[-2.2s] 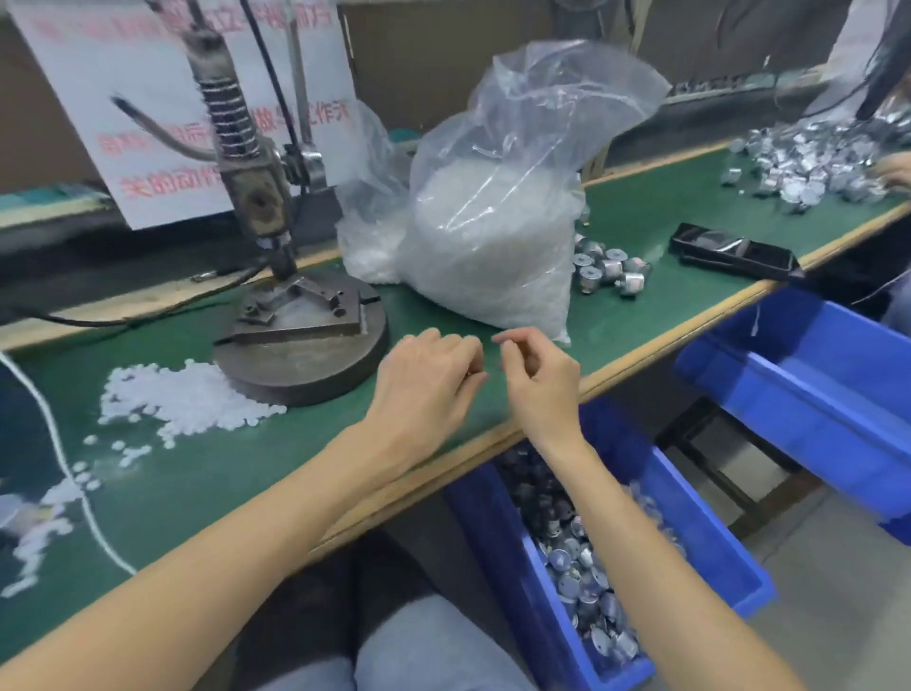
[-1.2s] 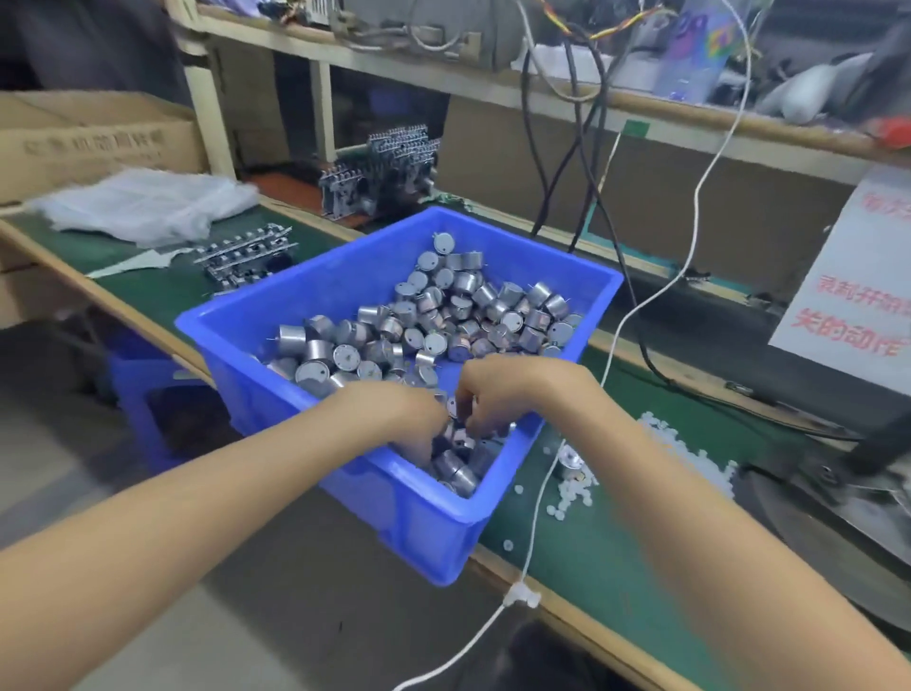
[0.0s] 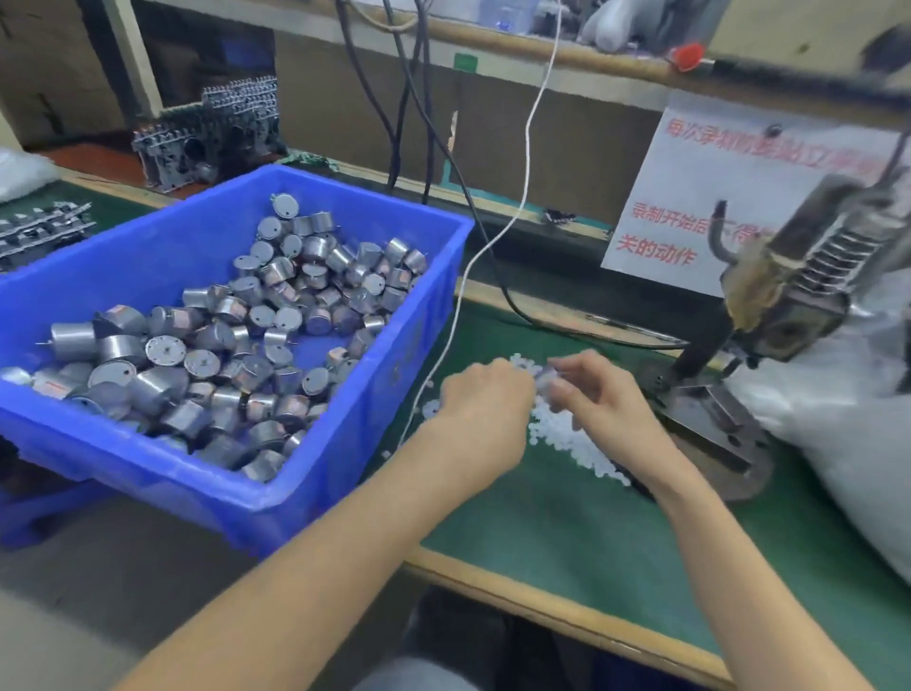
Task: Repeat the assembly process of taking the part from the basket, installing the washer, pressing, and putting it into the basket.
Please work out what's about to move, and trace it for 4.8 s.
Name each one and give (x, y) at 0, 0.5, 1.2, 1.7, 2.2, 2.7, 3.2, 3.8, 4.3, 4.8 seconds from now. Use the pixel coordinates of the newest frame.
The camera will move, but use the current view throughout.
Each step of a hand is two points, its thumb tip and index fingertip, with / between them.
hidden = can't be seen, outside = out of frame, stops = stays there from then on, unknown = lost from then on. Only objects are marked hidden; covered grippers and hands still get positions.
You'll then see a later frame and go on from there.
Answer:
small silver cylindrical motor: (545, 380) (556, 434) (554, 450) (543, 450) (536, 447) (654, 423) (701, 399) (701, 400) (700, 399) (889, 582)
left hand: (492, 411)/(510, 391) (469, 428)/(491, 429) (515, 442)/(526, 442) (525, 457)/(526, 442) (514, 458)/(533, 431) (670, 440)/(664, 406) (712, 409)/(699, 380) (713, 408)/(698, 379) (708, 411)/(708, 386) (883, 600)/(908, 579)
right hand: (544, 381)/(543, 372) (559, 436)/(564, 423) (552, 451)/(557, 440) (544, 450)/(542, 438) (536, 458)/(532, 439) (667, 419)/(645, 418) (838, 402)/(830, 391) outside (891, 289)/outside (883, 585)/(877, 568)

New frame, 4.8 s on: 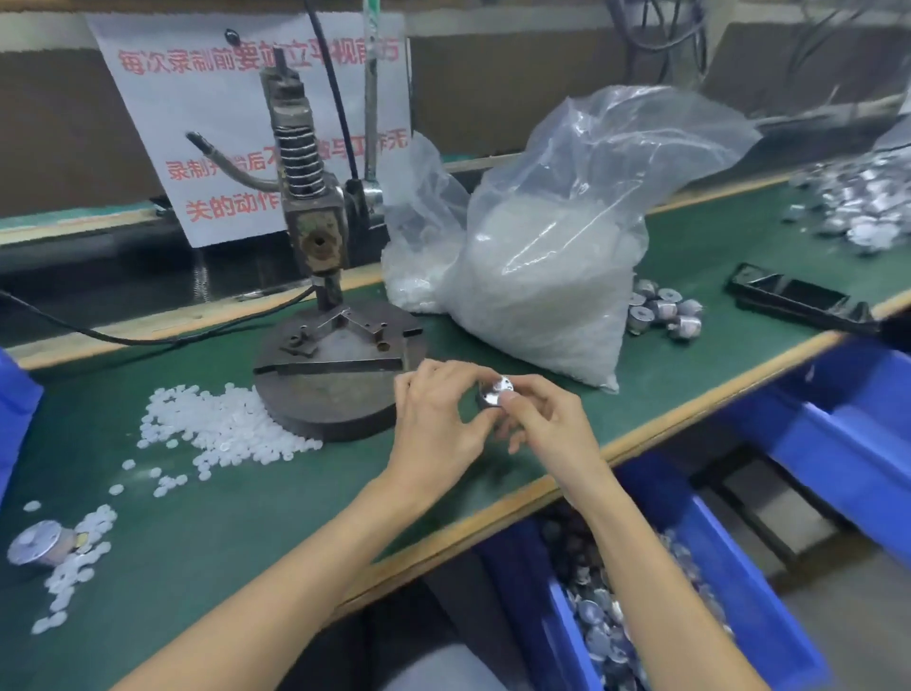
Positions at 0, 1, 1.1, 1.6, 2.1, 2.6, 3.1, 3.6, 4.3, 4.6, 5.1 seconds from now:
small silver cylindrical motor: hidden hidden hidden hidden hidden hidden hidden outside (232, 444) (226, 469) (217, 473)
left hand: (497, 408)/(499, 383) (619, 528)/(608, 533) (621, 527)/(611, 532) (384, 407)/(372, 413) outside outside outside outside (192, 480)/(197, 491) (208, 482)/(211, 485) (192, 491)/(195, 482)
right hand: (498, 394)/(487, 387) (693, 589)/(688, 573) (696, 561)/(680, 556) (432, 360)/(425, 372) outside outside outside outside (226, 461)/(211, 423) (228, 473)/(205, 453) (222, 475)/(212, 461)

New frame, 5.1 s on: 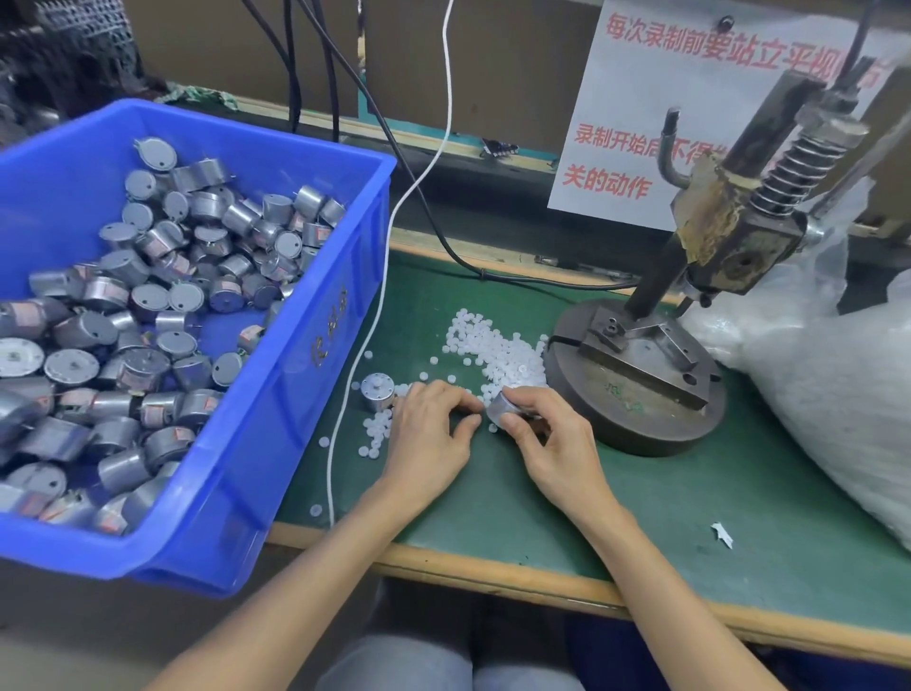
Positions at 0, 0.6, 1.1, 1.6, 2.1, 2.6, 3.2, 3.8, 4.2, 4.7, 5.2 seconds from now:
small silver cylindrical motor: (503, 409) (496, 410) (620, 367) (654, 339) (653, 340) (655, 339) (839, 520) hidden hidden hidden hidden
metal hand press lever: (878, 150) (878, 150) (878, 150) (878, 150) outside outside (902, 116) stops
left hand: (476, 411)/(480, 405) (466, 431)/(496, 396) (643, 380)/(632, 347) (675, 349)/(657, 315) (674, 348)/(654, 315) (675, 349)/(656, 313) (852, 544)/(854, 504) outside outside (740, 497)/(765, 475) (214, 305)/(244, 263)
right hand: (506, 413)/(503, 397) (502, 423)/(492, 403) (644, 375)/(620, 366) (887, 232)/(904, 197) outside outside (846, 494)/(816, 506) outside outside (802, 457)/(787, 463) (294, 275)/(282, 286)

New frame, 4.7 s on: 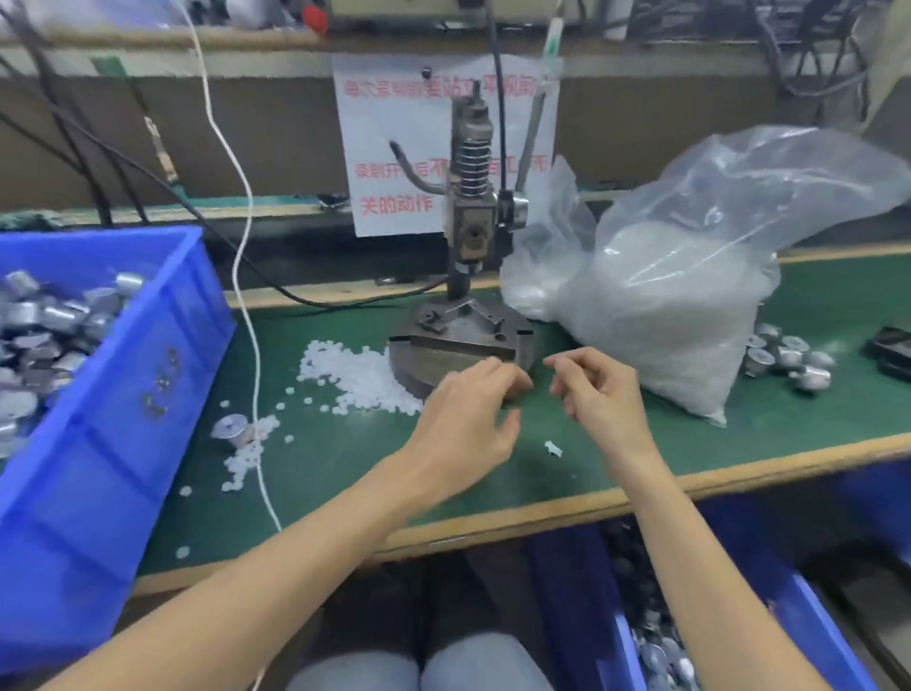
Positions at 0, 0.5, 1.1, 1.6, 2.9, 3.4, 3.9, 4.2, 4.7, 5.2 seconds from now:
small silver cylindrical motor: hidden hidden hidden hidden (296, 431) (330, 411) (370, 405) (367, 402) (353, 417) (346, 414)
left hand: (515, 405)/(529, 382) outside/(24, 343) outside outside (270, 474)/(196, 450) (323, 435)/(325, 405) (328, 396)/(326, 402) (344, 426)/(333, 432) (322, 410)/(334, 410) (332, 403)/(341, 399)
right hand: (558, 362)/(544, 369) (60, 336)/(52, 348) outside outside (288, 424)/(277, 432) (316, 416)/(315, 398) (359, 409)/(357, 392) (361, 402)/(360, 391) (349, 422)/(348, 408) (348, 428)/(337, 415)

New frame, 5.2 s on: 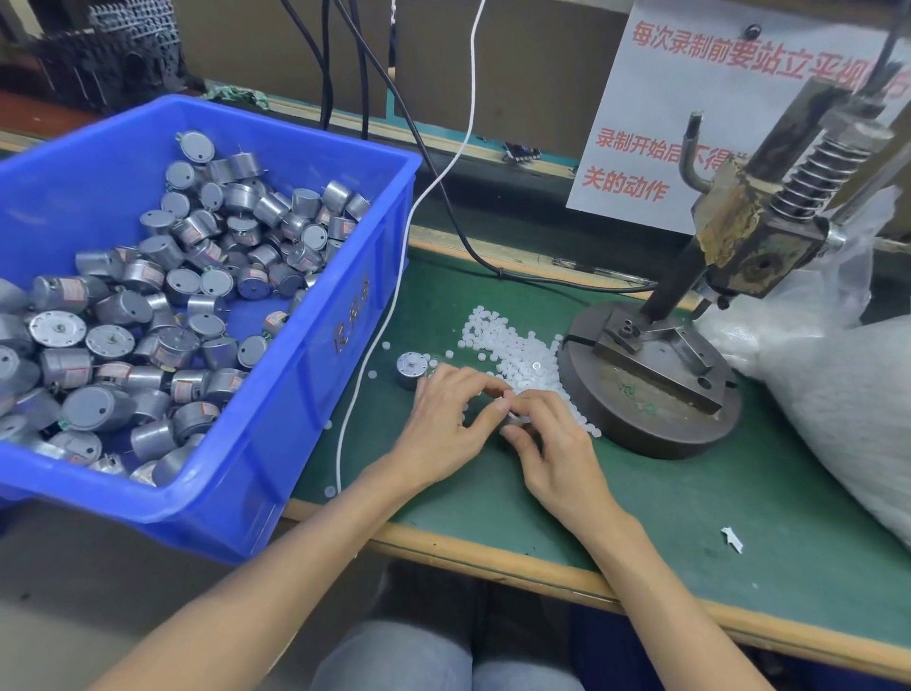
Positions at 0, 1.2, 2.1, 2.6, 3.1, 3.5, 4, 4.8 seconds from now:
small silver cylindrical motor: (515, 410) (673, 341) (670, 343) (692, 362) outside hidden hidden hidden
metal hand press lever: (885, 174) (885, 174) outside outside stops
left hand: (510, 395)/(515, 392) (688, 353)/(663, 323) (690, 353)/(667, 328) (720, 384)/(703, 353) outside outside outside (389, 233)/(388, 197)
right hand: (510, 424)/(502, 405) (704, 372)/(694, 350) outside (784, 321)/(773, 318) outside outside outside (425, 218)/(402, 214)

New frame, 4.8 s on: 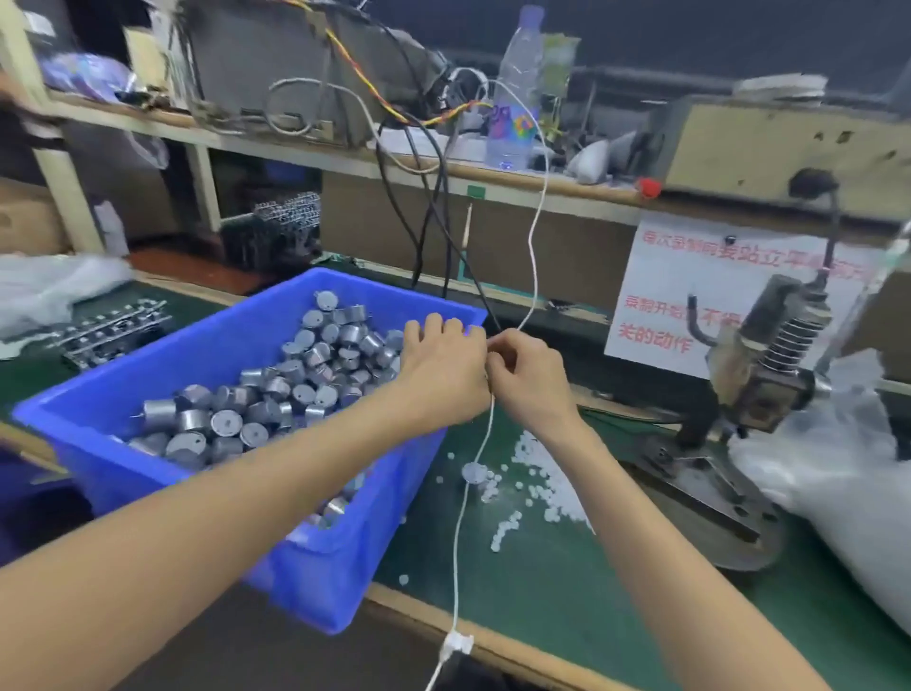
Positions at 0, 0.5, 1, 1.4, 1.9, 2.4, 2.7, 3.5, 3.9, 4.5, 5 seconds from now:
small silver cylindrical motor: hidden hidden hidden hidden (563, 499) (599, 525) (590, 534) (573, 539) (587, 537) (692, 474) (697, 467)
left hand: (469, 368)/(469, 344) (341, 466)/(344, 441) (375, 408)/(360, 396) (469, 367)/(473, 325) (525, 519)/(512, 499) (579, 539)/(575, 545) (572, 561)/(571, 552) (579, 572)/(560, 536) (582, 572)/(587, 518) (697, 479)/(677, 458) (703, 472)/(693, 448)
right hand: (493, 359)/(477, 355) (387, 397)/(385, 411) (379, 380)/(383, 379) (477, 344)/(466, 340) (548, 496)/(551, 489) (597, 529)/(598, 508) (591, 535)/(586, 517) (577, 551)/(568, 529) (586, 530)/(580, 525) (721, 489)/(716, 476) (835, 419)/(817, 404)

